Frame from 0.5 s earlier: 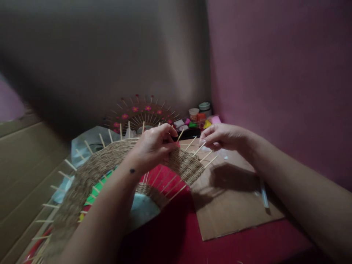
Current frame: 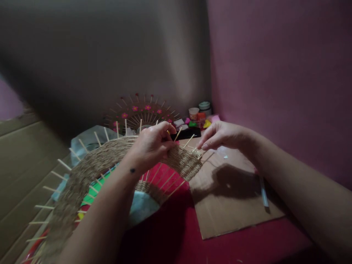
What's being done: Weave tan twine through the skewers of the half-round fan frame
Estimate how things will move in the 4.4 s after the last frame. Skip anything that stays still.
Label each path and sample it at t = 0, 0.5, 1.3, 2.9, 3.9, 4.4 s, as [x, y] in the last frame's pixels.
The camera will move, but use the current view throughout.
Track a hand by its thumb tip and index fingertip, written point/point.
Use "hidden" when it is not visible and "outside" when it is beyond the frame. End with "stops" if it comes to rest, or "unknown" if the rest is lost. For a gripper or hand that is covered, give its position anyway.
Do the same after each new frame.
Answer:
half-round skewer fan frame with pale blue center: [114, 177] [112, 175] [111, 175] [94, 167] [107, 169] [110, 166]
left hand: [176, 144]/[177, 138] [173, 140]/[175, 134] [171, 141]/[172, 133] [152, 137]/[160, 125] [156, 185]/[170, 190] [154, 183]/[170, 189]
right hand: [203, 149]/[198, 148] [200, 145]/[195, 144] [199, 143]/[201, 142] [183, 159]/[187, 161] [183, 149]/[188, 157] [184, 146]/[188, 154]

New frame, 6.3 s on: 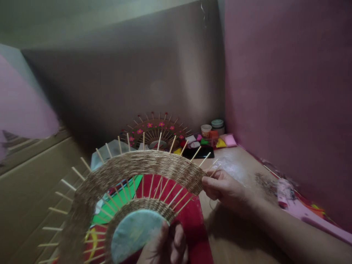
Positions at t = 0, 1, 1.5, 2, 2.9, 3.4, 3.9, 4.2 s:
half-round skewer fan frame with pale blue center: [132, 191] [132, 191] [131, 190] [132, 188] [138, 192] stops
small bundle of tan twine: hidden hidden hidden hidden [208, 186] [209, 190] [217, 188] [217, 189]
left hand: [174, 220]/[174, 233] [170, 217]/[177, 242] [170, 218]/[176, 241] [170, 218]/[174, 227] [199, 181]/[204, 181] [200, 183]/[206, 181] [200, 184]/[204, 184] [200, 185]/[203, 184]
right hand: [202, 179]/[206, 186] [201, 180]/[205, 186] [202, 180]/[207, 186] [199, 178]/[207, 187] [210, 184]/[213, 186] [211, 185]/[211, 187] [216, 178]/[218, 182] [218, 172]/[222, 178]

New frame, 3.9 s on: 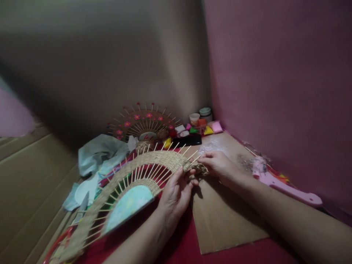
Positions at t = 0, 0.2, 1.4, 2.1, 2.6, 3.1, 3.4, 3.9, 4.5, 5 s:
half-round skewer fan frame with pale blue center: [127, 178] [126, 179] [128, 189] [132, 190] [134, 192] [142, 181] [138, 176] [139, 169] [133, 166] [132, 168]
left hand: [184, 168]/[187, 167] [184, 168]/[187, 167] [189, 177]/[194, 170] [193, 182]/[202, 178] [197, 189]/[210, 184] [215, 205]/[228, 199] [214, 203]/[225, 196] [194, 181]/[202, 177] [188, 175]/[203, 180] [189, 174]/[200, 174]
right hand: [199, 161]/[201, 164] [200, 156]/[204, 160] [200, 171]/[194, 166] [202, 161]/[197, 160] unknown

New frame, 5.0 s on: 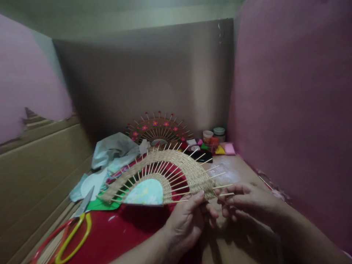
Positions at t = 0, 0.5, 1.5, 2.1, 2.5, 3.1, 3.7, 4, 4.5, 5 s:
half-round skewer fan frame with pale blue center: [150, 171] [154, 170] [156, 172] [156, 173] [156, 174] [156, 174] [158, 176] [158, 178] stops
small bundle of tan twine: hidden [219, 199] [221, 190] [225, 190] [231, 195] [232, 195] [230, 193] [233, 194] hidden hidden
left hand: [204, 191]/[216, 194] [204, 191]/[217, 194] [209, 200]/[216, 195] [209, 201]/[213, 194] [209, 201]/[210, 197] [209, 203]/[211, 200] [214, 207]/[217, 206] [215, 211]/[218, 209] [216, 212]/[221, 207] [217, 212]/[226, 208]
right hand: [225, 203]/[218, 199] [225, 206]/[224, 215] [222, 191]/[225, 192] [227, 187]/[232, 192] [239, 197]/[241, 200] [229, 184]/[232, 187] [224, 181]/[230, 185] [225, 178]/[232, 182] [210, 178]/[214, 185] [217, 175]/[219, 178]

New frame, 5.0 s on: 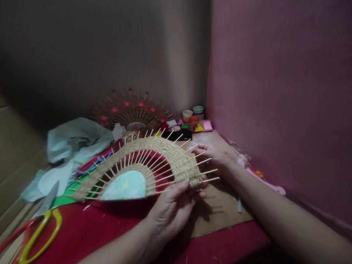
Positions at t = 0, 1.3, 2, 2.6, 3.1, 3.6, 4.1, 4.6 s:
half-round skewer fan frame with pale blue center: [130, 161] [132, 169] [133, 169] [134, 168] [139, 169] [137, 173] [133, 181] [137, 186]
left hand: [192, 181]/[199, 175] [194, 198]/[206, 194] [193, 199]/[205, 193] [204, 213]/[223, 222] [162, 170]/[166, 163] [163, 178]/[182, 160] [161, 189]/[185, 170] [168, 198]/[192, 182]
right hand: [193, 150]/[195, 152] [198, 145]/[201, 149] unknown

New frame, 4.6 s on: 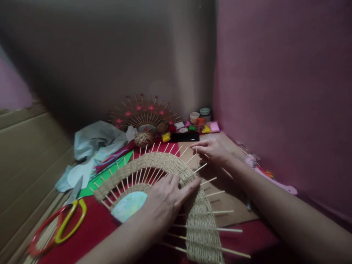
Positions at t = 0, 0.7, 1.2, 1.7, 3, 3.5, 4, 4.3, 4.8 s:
half-round skewer fan frame with pale blue center: [150, 180] [159, 184] [161, 188] [160, 186] [160, 186] [159, 187] [157, 188] [157, 187] [153, 187]
left hand: [178, 192]/[199, 179] [188, 201]/[207, 182] [168, 166]/[170, 153] [177, 156]/[179, 154] [179, 158]/[182, 154] [180, 159]/[183, 158] [179, 160]/[182, 154] [173, 157]/[179, 148] [151, 142]/[153, 135]
right hand: [193, 149]/[190, 148] [186, 160]/[181, 154] [185, 159]/[181, 156] [184, 155]/[184, 154] [190, 149]/[190, 139] [191, 150]/[188, 139] [184, 161]/[182, 156] [182, 163]/[180, 158] [183, 159]/[176, 156]

